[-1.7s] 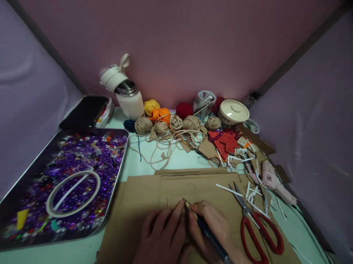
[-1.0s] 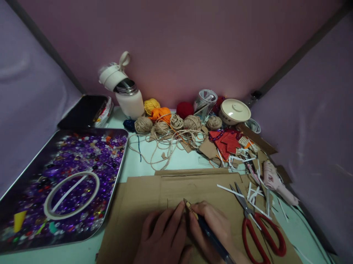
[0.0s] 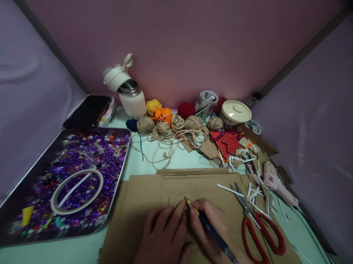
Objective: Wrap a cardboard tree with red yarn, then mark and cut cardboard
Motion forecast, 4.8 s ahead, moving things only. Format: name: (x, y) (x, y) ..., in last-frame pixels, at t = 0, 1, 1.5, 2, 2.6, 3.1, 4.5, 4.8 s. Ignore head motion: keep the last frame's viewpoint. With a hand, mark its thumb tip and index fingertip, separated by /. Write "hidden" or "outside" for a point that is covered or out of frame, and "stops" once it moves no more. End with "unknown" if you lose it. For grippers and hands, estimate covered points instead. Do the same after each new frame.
dark blue mechanical pencil: (212, 232) (213, 218) (214, 218) (235, 221) (231, 217) (219, 224) (228, 246) (247, 237)
left hand: (194, 241)/(190, 216) (193, 244)/(188, 223) (193, 243)/(188, 222) (191, 243)/(187, 221) (182, 248)/(184, 231) (181, 225)/(185, 213) (220, 162)/(219, 162) (191, 192)/(188, 181)
right hand: (193, 215)/(191, 211) (194, 205)/(195, 211) (195, 206)/(197, 215) (218, 199)/(214, 187) (226, 203)/(216, 196) (209, 216)/(206, 218) (220, 230)/(213, 229) (240, 219)/(230, 221)

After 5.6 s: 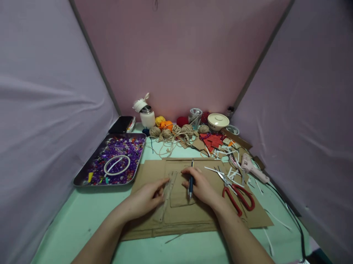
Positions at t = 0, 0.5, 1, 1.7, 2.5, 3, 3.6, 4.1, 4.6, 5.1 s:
left hand: (163, 197)/(171, 179) (165, 193)/(171, 178) (167, 189)/(170, 179) (172, 193)/(176, 178) (172, 190)/(178, 180) (174, 191)/(179, 183) (172, 191)/(177, 183) (172, 192)/(178, 180) (172, 192)/(178, 180) (171, 188)/(178, 181)

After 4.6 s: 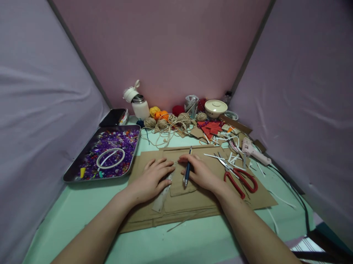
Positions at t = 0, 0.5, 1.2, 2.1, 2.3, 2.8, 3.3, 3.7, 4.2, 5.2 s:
dark blue mechanical pencil: (188, 169) (187, 170) (200, 162) (195, 167) (195, 167) (197, 166) (198, 162) (203, 156) (196, 160) (193, 161)
right hand: (184, 171)/(180, 160) (185, 171)/(178, 160) (192, 158)/(189, 152) (185, 165)/(178, 168) (185, 165)/(179, 169) (186, 164)/(179, 166) (190, 160)/(186, 161) (192, 156)/(191, 157) (187, 161)/(185, 161) (185, 162)/(182, 162)

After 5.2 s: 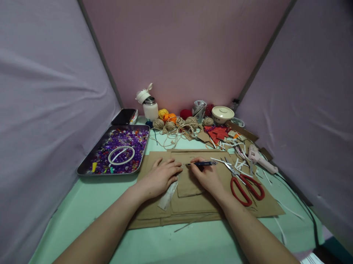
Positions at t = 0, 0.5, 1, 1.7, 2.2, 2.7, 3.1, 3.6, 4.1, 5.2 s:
dark blue mechanical pencil: (201, 164) (201, 168) (199, 175) (196, 185) (208, 171) (201, 174) (201, 175) (201, 174) (202, 172) (200, 180)
clear plastic ruler: (172, 187) (171, 188) (171, 188) (171, 189) (171, 188) (172, 184) (170, 184) (171, 180) (193, 189) (193, 176)
left hand: (177, 177)/(184, 171) (177, 178)/(184, 170) (177, 178)/(184, 170) (178, 177)/(184, 170) (178, 177)/(185, 170) (173, 173)/(179, 166) (167, 203)/(176, 167) (170, 198)/(175, 170) (203, 220)/(194, 185) (201, 216)/(195, 184)
right hand: (193, 164)/(191, 164) (191, 168)/(190, 170) (189, 174)/(188, 176) (186, 184)/(184, 186) (196, 168)/(194, 168) (195, 170)/(190, 163) (194, 173)/(190, 165) (194, 173)/(190, 164) (196, 168)/(191, 163) (200, 178)/(190, 167)

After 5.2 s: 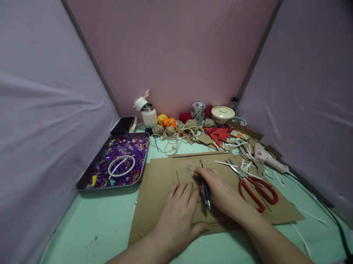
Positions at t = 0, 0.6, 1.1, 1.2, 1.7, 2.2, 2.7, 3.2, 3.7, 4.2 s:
dark blue mechanical pencil: (205, 186) (202, 192) (201, 192) (201, 193) (200, 193) (202, 190) (217, 193) (228, 208) (222, 214) (222, 218)
clear plastic ruler: (197, 183) (193, 183) (192, 180) (193, 180) (192, 180) (194, 179) (201, 185) (206, 189) (204, 192) (203, 191)
left hand: (210, 228)/(200, 191) (206, 224)/(197, 197) (202, 218)/(197, 188) (201, 218)/(197, 188) (201, 216)/(197, 188) (170, 177)/(180, 170) (189, 186)/(197, 182) (195, 193)/(196, 179) (196, 194)/(196, 181) (204, 194)/(195, 184)
right hand: (205, 184)/(194, 173) (205, 188)/(191, 178) (203, 191)/(190, 180) (204, 190)/(190, 179) (203, 190)/(189, 181) (206, 188)/(192, 181) (214, 193)/(205, 179) (219, 206)/(214, 193) (216, 211)/(211, 199) (215, 213)/(209, 200)

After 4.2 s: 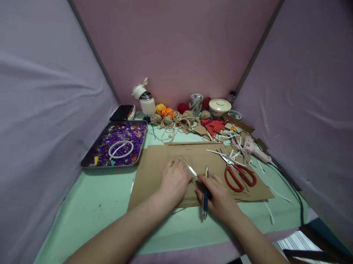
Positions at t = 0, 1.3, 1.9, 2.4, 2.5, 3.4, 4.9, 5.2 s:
dark blue mechanical pencil: (206, 194) (207, 195) (208, 194) (208, 194) (208, 194) (208, 194) (209, 194) (224, 173)
right hand: (200, 190)/(196, 180) (202, 189)/(197, 177) (203, 188)/(197, 176) (203, 187)/(198, 177) (203, 187)/(198, 177) (203, 188)/(198, 177) (202, 189)/(199, 178) (211, 167)/(202, 162)

